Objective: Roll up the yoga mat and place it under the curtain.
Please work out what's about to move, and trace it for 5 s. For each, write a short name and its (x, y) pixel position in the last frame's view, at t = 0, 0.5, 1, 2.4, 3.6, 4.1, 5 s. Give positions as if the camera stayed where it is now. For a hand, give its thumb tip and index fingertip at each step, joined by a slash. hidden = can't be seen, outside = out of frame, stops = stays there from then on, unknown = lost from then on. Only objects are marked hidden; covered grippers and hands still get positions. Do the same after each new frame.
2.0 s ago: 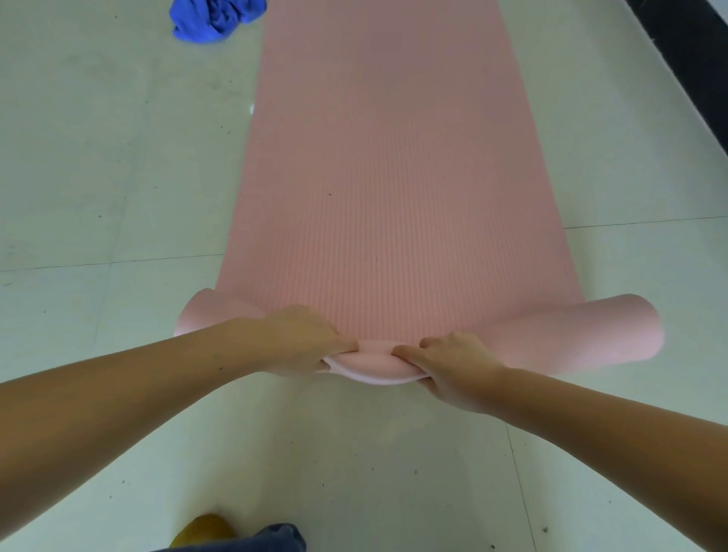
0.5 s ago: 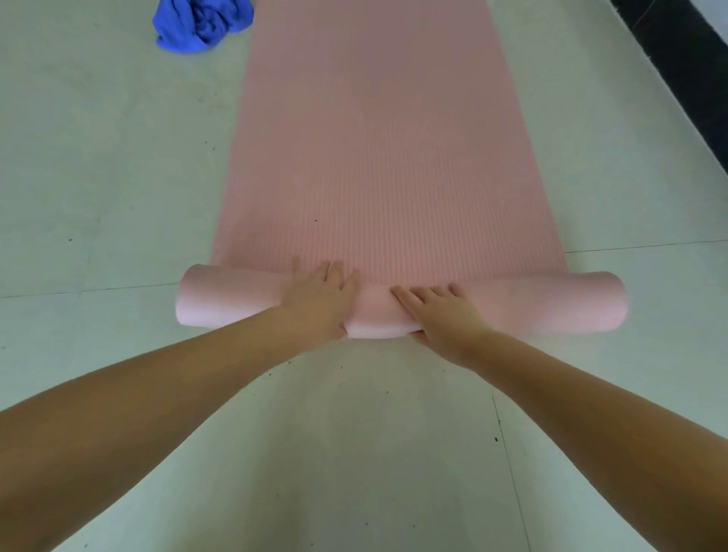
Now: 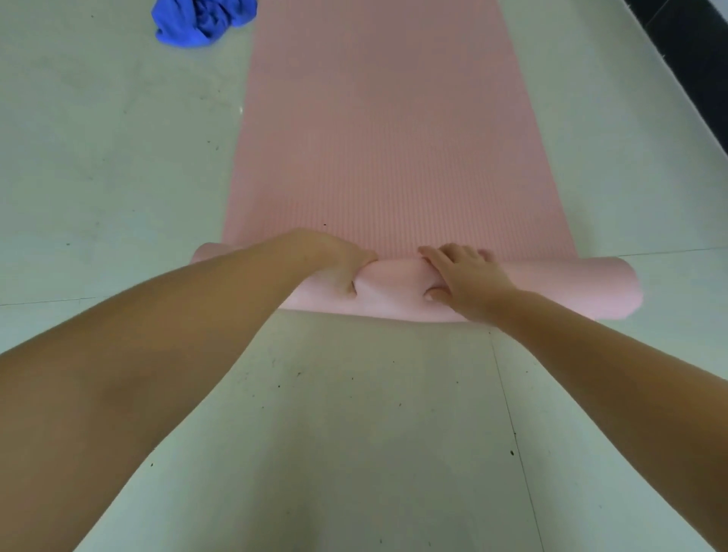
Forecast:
pink yoga mat: (392, 176) (368, 125) (352, 103) (409, 66) outside outside outside
left hand: (360, 294)/(371, 273) (318, 279)/(341, 235) (324, 260)/(347, 210) (373, 187)/(374, 150) (382, 118)/(379, 106) (391, 128)/(416, 70) (363, 99)/(379, 32)
right hand: (431, 289)/(424, 250) (417, 282)/(413, 228) (436, 277)/(412, 211) (446, 248)/(422, 169) (480, 135)/(447, 102) (463, 82)/(444, 65) (436, 99)/(423, 47)

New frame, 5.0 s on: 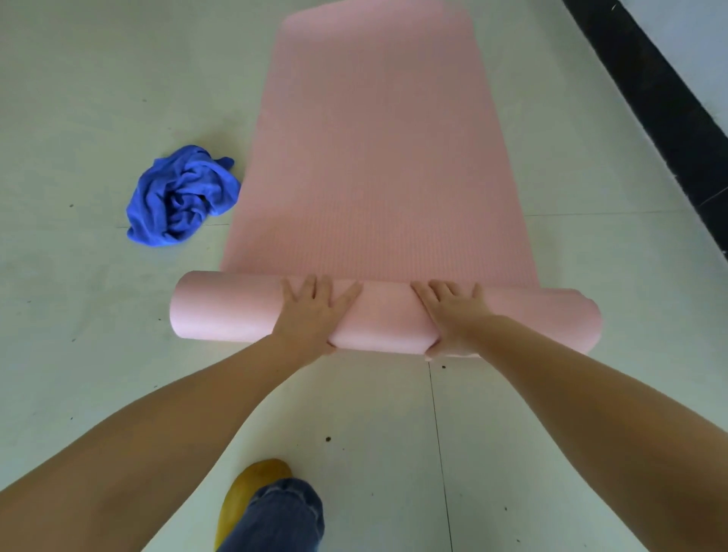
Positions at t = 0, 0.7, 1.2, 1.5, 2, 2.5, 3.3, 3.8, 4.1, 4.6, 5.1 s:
pink yoga mat: (381, 199) (381, 186) (371, 163) (366, 145) (366, 129) (373, 123) (375, 109) (377, 97) (381, 83) (402, 62) (392, 62)
left hand: (337, 343)/(356, 276) (351, 313)/(370, 262) (354, 272)/(361, 240) (364, 266)/(378, 212) (357, 269)/(378, 210) (355, 234)/(374, 193) (371, 198)/(369, 174) (354, 205)/(362, 143) (358, 178)/(360, 127) (354, 146)/(370, 104) (387, 142)/(390, 93)
right hand: (424, 352)/(413, 279) (435, 316)/(421, 267) (416, 304)/(435, 238) (410, 281)/(422, 222) (403, 244)/(415, 193) (427, 273)/(416, 205) (400, 232)/(407, 163) (397, 181)/(399, 142) (398, 171)/(404, 115) (410, 145)/(398, 111) (404, 127)/(400, 99)

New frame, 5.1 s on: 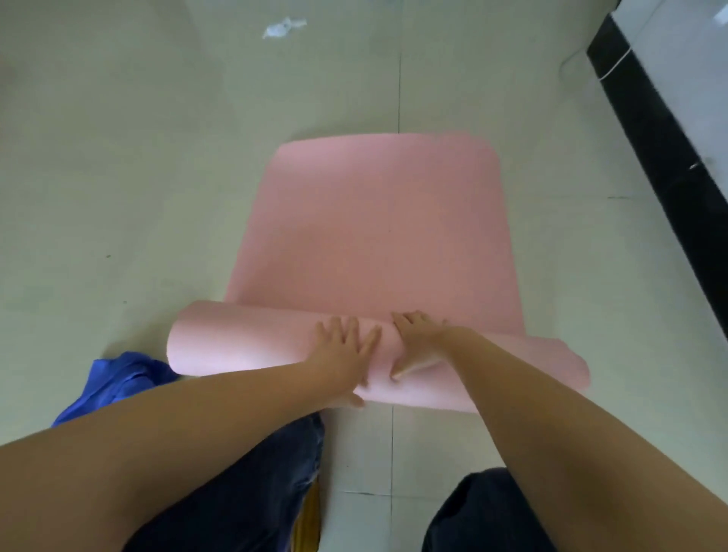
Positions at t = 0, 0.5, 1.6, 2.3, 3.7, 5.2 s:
pink yoga mat: (381, 273) (374, 244) (371, 198) (372, 176) (396, 131) outside
left hand: (364, 397)/(375, 320) (379, 301)/(377, 245) (373, 251)/(390, 197) (378, 204)/(397, 155) (391, 163)/(402, 109) outside
right hand: (389, 372)/(393, 307) (415, 346)/(419, 274) (406, 262)/(411, 202) (411, 230)/(423, 177) (450, 110)/(464, 93) outside

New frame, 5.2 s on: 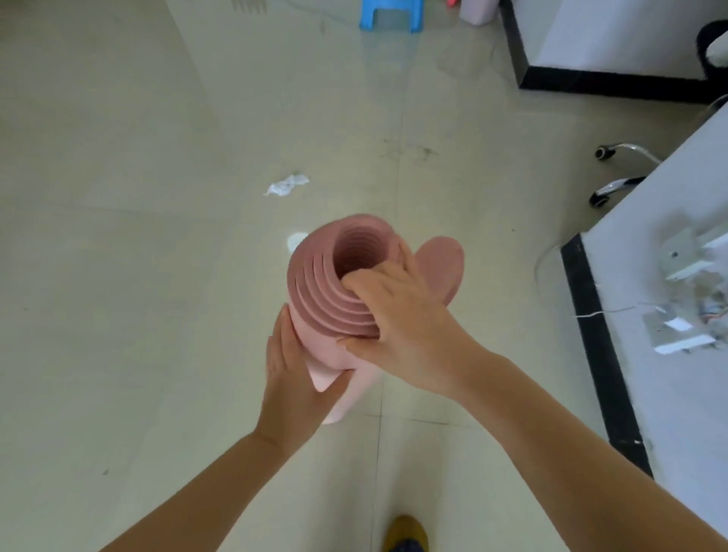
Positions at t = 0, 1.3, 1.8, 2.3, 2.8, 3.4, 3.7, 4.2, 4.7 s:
pink yoga mat: (355, 307) (345, 338) (348, 367) outside hidden hidden hidden hidden hidden
left hand: (352, 364)/(299, 307) (340, 348)/(308, 273) (323, 354)/(307, 317) outside/(480, 417) unknown
right hand: (348, 333)/(349, 298) (352, 336)/(373, 292) (375, 348)/(369, 313) outside/(553, 533) unknown

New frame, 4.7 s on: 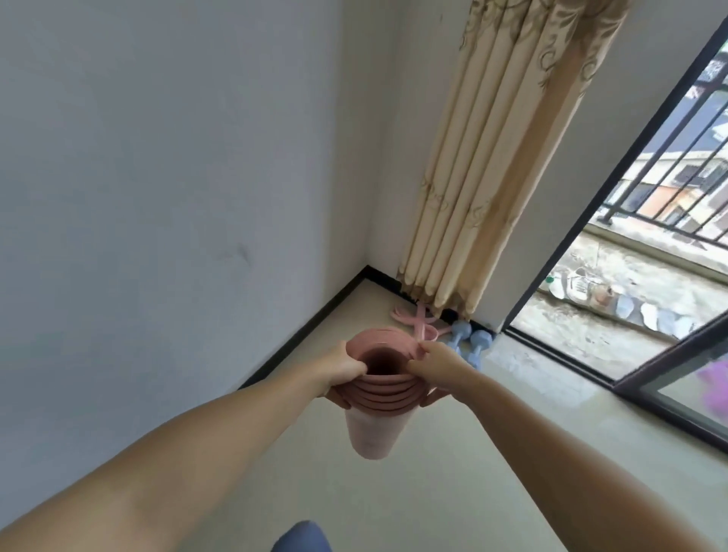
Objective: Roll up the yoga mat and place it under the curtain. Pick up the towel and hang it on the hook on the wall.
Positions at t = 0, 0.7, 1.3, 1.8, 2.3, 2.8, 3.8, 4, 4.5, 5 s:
pink yoga mat: (381, 389) (408, 214) (390, 208) (389, 209) (391, 208) (392, 193) (406, 193) (406, 193) hidden hidden
left hand: (366, 371)/(364, 356) (399, 210)/(391, 211) (382, 209)/(374, 207) (385, 212)/(367, 214) (390, 206)/(367, 208) (384, 183)/(375, 185) (349, 247)/(323, 244) (368, 284)/(327, 300) outside unknown
right hand: (407, 362)/(407, 362) (418, 202)/(417, 204) (395, 205)/(400, 207) (393, 207)/(401, 209) (394, 207)/(407, 207) (400, 185)/(402, 189) (362, 213)/(355, 226) (356, 249)/(337, 263) outside outside

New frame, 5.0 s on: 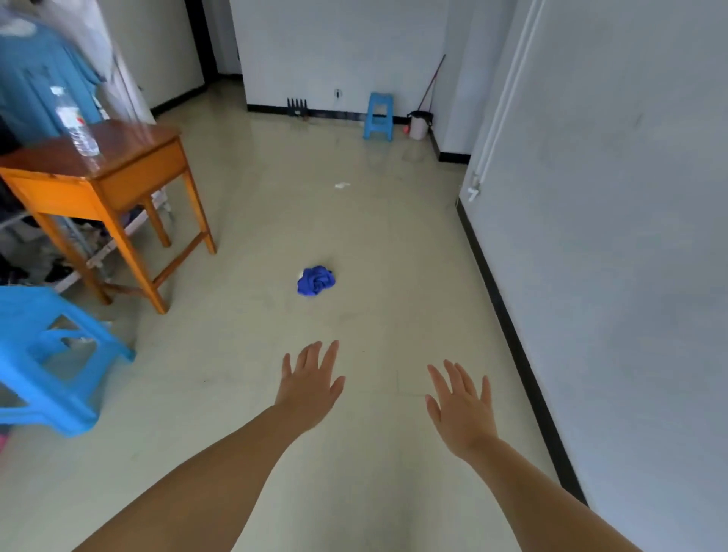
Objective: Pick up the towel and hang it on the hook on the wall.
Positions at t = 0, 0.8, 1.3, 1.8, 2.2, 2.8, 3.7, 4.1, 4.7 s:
blue towel: (315, 280) (315, 280) (315, 280) (315, 280) (315, 280) (314, 267) (298, 142) (303, 124) (312, 105)
left hand: (341, 369)/(332, 333) (266, 220)/(262, 207) (275, 197)/(270, 190) (281, 210)/(280, 208) (300, 262)/(298, 263) (306, 268)/(308, 272) (303, 125)/(304, 126) (308, 101)/(309, 101) (324, 82)/(318, 80)
right hand: (429, 390)/(432, 359) (314, 223)/(316, 212) (316, 196)/(318, 190) (313, 209)/(318, 208) (312, 260)/(316, 259) (316, 267)/(315, 267) (303, 129)/(305, 125) (316, 90)/(315, 93) (316, 83)/(317, 81)

